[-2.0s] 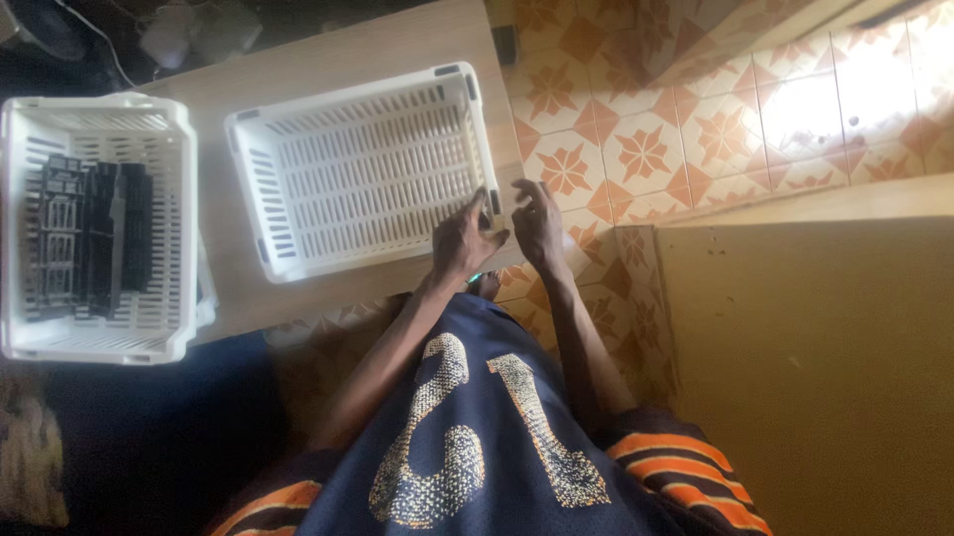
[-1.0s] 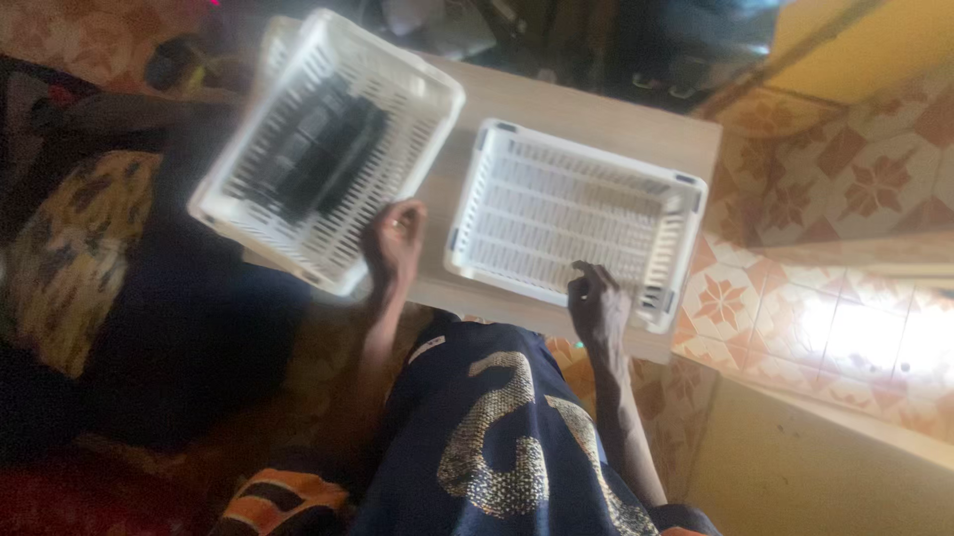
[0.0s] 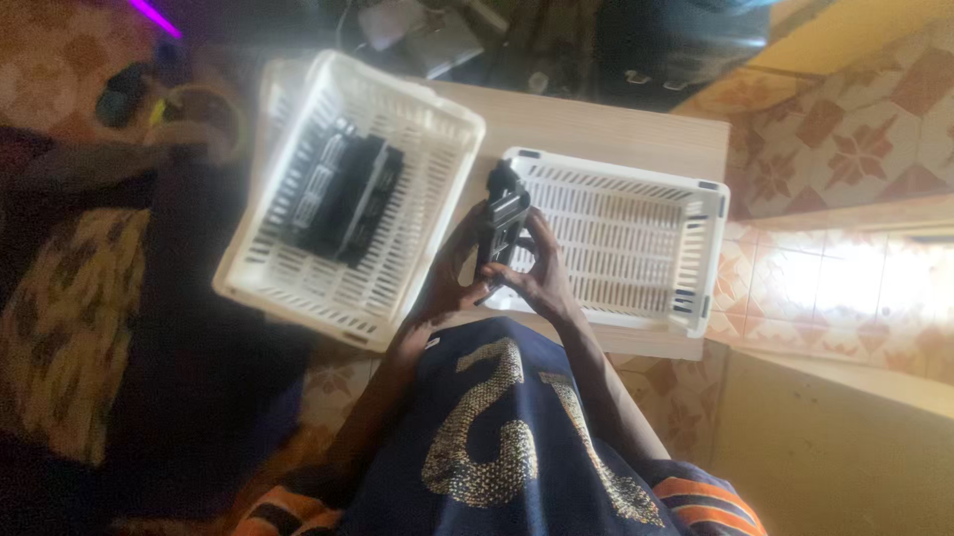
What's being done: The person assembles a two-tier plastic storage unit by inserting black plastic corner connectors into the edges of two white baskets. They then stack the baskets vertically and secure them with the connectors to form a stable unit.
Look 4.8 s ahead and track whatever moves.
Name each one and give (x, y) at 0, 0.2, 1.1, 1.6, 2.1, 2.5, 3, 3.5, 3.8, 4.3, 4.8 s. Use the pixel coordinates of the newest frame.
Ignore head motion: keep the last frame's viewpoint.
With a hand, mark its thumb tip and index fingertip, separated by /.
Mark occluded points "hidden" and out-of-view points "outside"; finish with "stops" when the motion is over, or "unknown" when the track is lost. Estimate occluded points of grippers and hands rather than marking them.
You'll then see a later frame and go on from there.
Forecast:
wide black corner connector: (502, 223) (534, 228) (785, 194) (786, 167) (779, 164) (764, 184) (746, 199) (734, 190) (744, 193) (764, 195) (764, 195)
left hand: (496, 280)/(484, 204) (534, 280)/(512, 211) (651, 216)/(657, 203) (696, 175)/(706, 162) (698, 176)/(704, 170) (703, 176)/(702, 179) (689, 183)/(694, 189) (686, 178)/(703, 171) (609, 234)/(621, 204) (479, 251)/(476, 243) (353, 224)/(344, 214)
right hand: (481, 274)/(503, 205) (527, 270)/(538, 215) (750, 199)/(789, 185) (747, 173)/(759, 163) (742, 174)/(747, 166) (721, 195)/(714, 192) (698, 206)/(694, 196) (685, 206)/(692, 194) (696, 220)/(735, 208) (541, 237)/(540, 223) (463, 254)/(456, 240)

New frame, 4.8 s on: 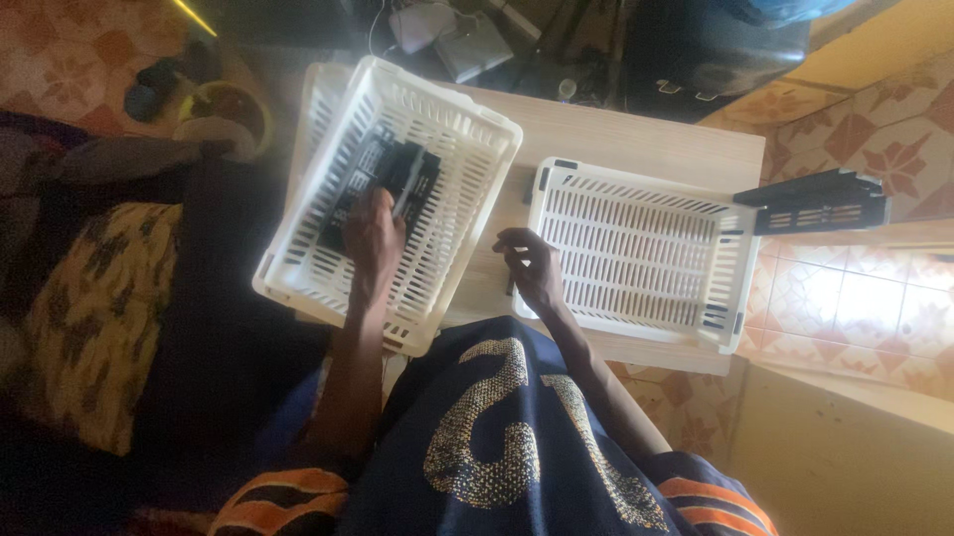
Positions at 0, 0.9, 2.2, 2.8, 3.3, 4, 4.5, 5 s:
wide black corner connector: (380, 186) (556, 172) (611, 133) (586, 151) (589, 153) (622, 136) stops
narrow black slotted connector: hidden (405, 202) (405, 202) (405, 202) (405, 202) (434, 183) (470, 197) (565, 232)
left hand: (396, 211)/(389, 199) (530, 182)/(511, 149) (560, 157)/(568, 133) (538, 179)/(538, 165) (546, 184)/(545, 158) (439, 210)/(427, 196) (457, 214)/(456, 204) (543, 269)/(545, 252)
right hand: (507, 248)/(501, 234) (563, 183)/(564, 161) (584, 142)/(582, 128) (588, 160)/(586, 152) (586, 164)/(582, 152) (577, 210)/(583, 195) (494, 233)/(501, 205) (547, 250)/(547, 218)

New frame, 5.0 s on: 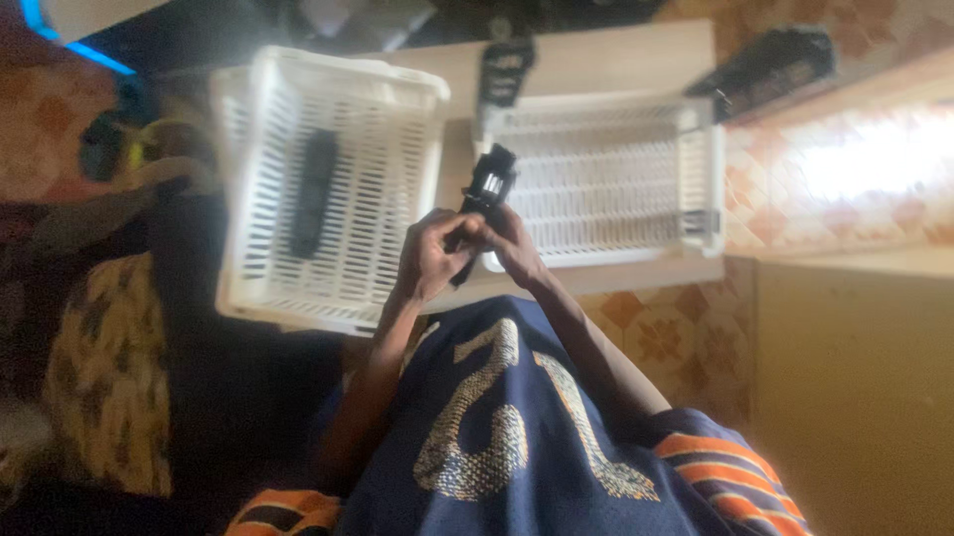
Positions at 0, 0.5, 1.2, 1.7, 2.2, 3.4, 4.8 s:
narrow black slotted connector: (483, 201) (728, 240) (830, 218) (795, 229) stops
narrow black slotted connector: (313, 194) (313, 194) (313, 194) (313, 194) (313, 194) (313, 194) (458, 234)
left hand: (480, 243)/(477, 227) (565, 226)/(570, 215) (720, 198)/(721, 194) (733, 214)/(720, 212) (717, 221)/(706, 218) (377, 219)/(367, 211) (445, 209)/(439, 200)
right hand: (472, 225)/(470, 193) (691, 226)/(702, 215) (774, 206)/(782, 193) (735, 231)/(729, 230) (740, 243)/(731, 238) (464, 248)/(467, 245) (507, 272)/(504, 253)

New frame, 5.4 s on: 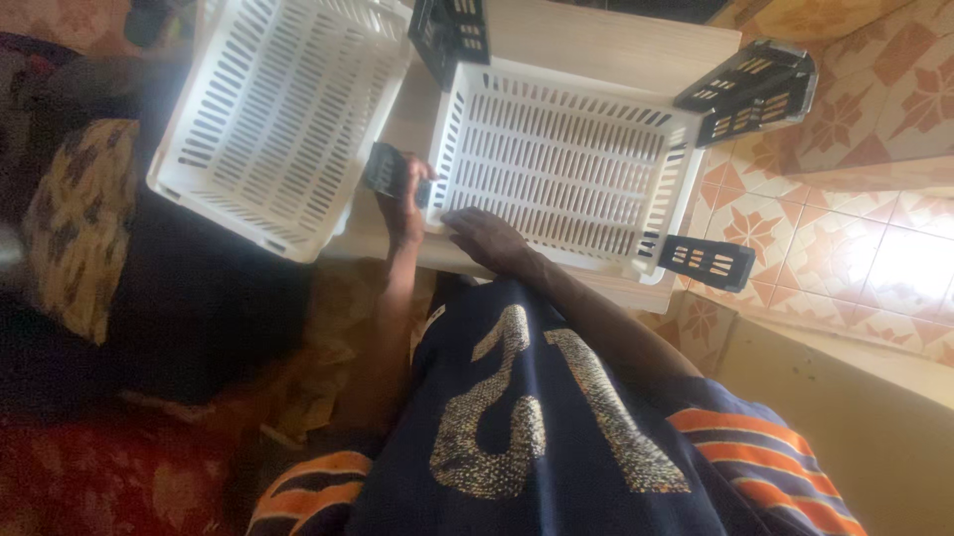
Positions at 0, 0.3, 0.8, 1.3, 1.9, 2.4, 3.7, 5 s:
white slotted plastic basket: (280, 116) (280, 116) (280, 116) (280, 116) (298, 110) (284, 124) (557, 280) (692, 134)
narrow black slotted connector: (396, 174) (404, 185) (400, 203) (482, 155) stops
left hand: (410, 164)/(416, 170) (422, 174)/(432, 185) (430, 192)/(436, 197) (415, 223)/(388, 199) (334, 217)/(318, 206) (318, 252)/(304, 240) (409, 298)/(400, 246) (563, 144)/(526, 58)
right hand: (453, 238)/(445, 217) (456, 246)/(446, 222) (459, 252)/(446, 230) (450, 234)/(459, 227) (367, 179)/(399, 155) (381, 155)/(423, 113) (652, 321)/(664, 300) (871, 235)/(912, 201)

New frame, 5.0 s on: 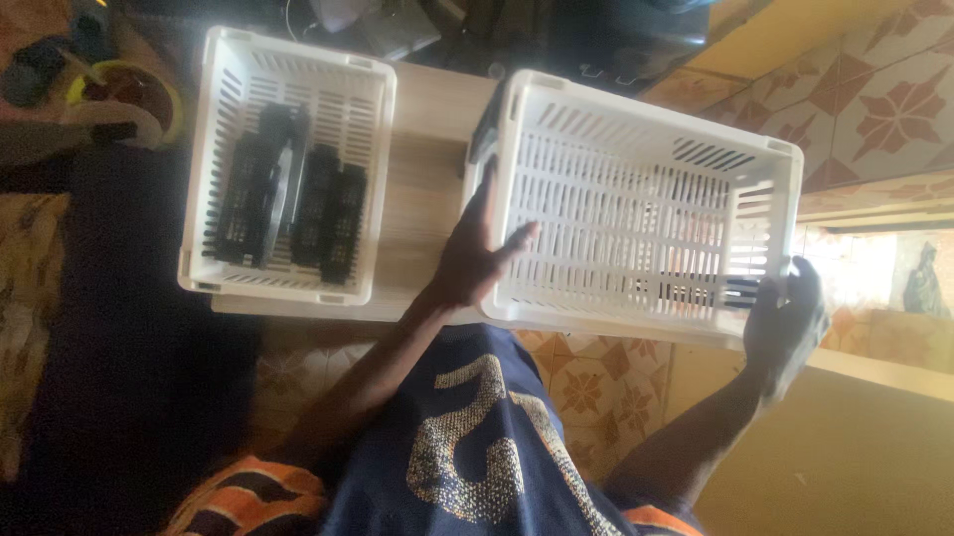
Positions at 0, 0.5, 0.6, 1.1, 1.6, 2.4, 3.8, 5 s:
white slotted plastic basket: (641, 213) (650, 210) (650, 210) (654, 219) (659, 234) (605, 228) (627, 212) (626, 207)
left hand: (536, 225)/(494, 145) (483, 119)/(493, 103) (490, 78)/(515, 69) (516, 71)/(566, 111) (551, 110)/(570, 109) (491, 217)/(486, 159) (743, 187)/(801, 127) (740, 212)/(774, 108)
right hand: (772, 284)/(796, 257) (645, 188)/(659, 159) (610, 157)/(614, 125) (580, 121)/(572, 93) (579, 128)/(591, 85) (844, 323)/(848, 316) (690, 190)/(734, 126) (770, 170)/(770, 157)

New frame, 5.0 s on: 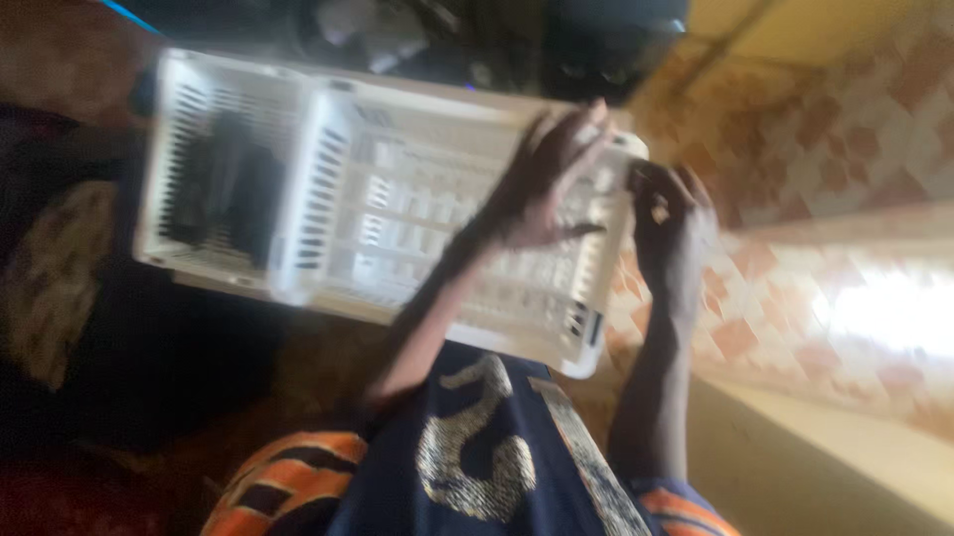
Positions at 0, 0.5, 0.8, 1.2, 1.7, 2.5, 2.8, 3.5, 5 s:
wide black corner connector: (177, 180) (177, 180) (177, 180) (231, 173) (196, 166) (215, 194) (173, 27) (327, 6) (364, 44)
left hand: (612, 228)/(610, 117) (362, 237)/(348, 203) (262, 185)/(265, 174) (243, 218)/(231, 203) (268, 222)/(259, 209) (224, 199)/(269, 190) (234, 99)/(283, 79) (335, 84)/(344, 42) (371, 91)/(380, 50)
right hand: (644, 184)/(641, 170) (586, 236)/(605, 189) (391, 235)/(388, 208) (273, 227)/(268, 205) (209, 235)/(218, 169) (276, 165)/(291, 148) (288, 83)/(280, 37) (377, 48)/(373, 9) (402, 79)/(394, 51)

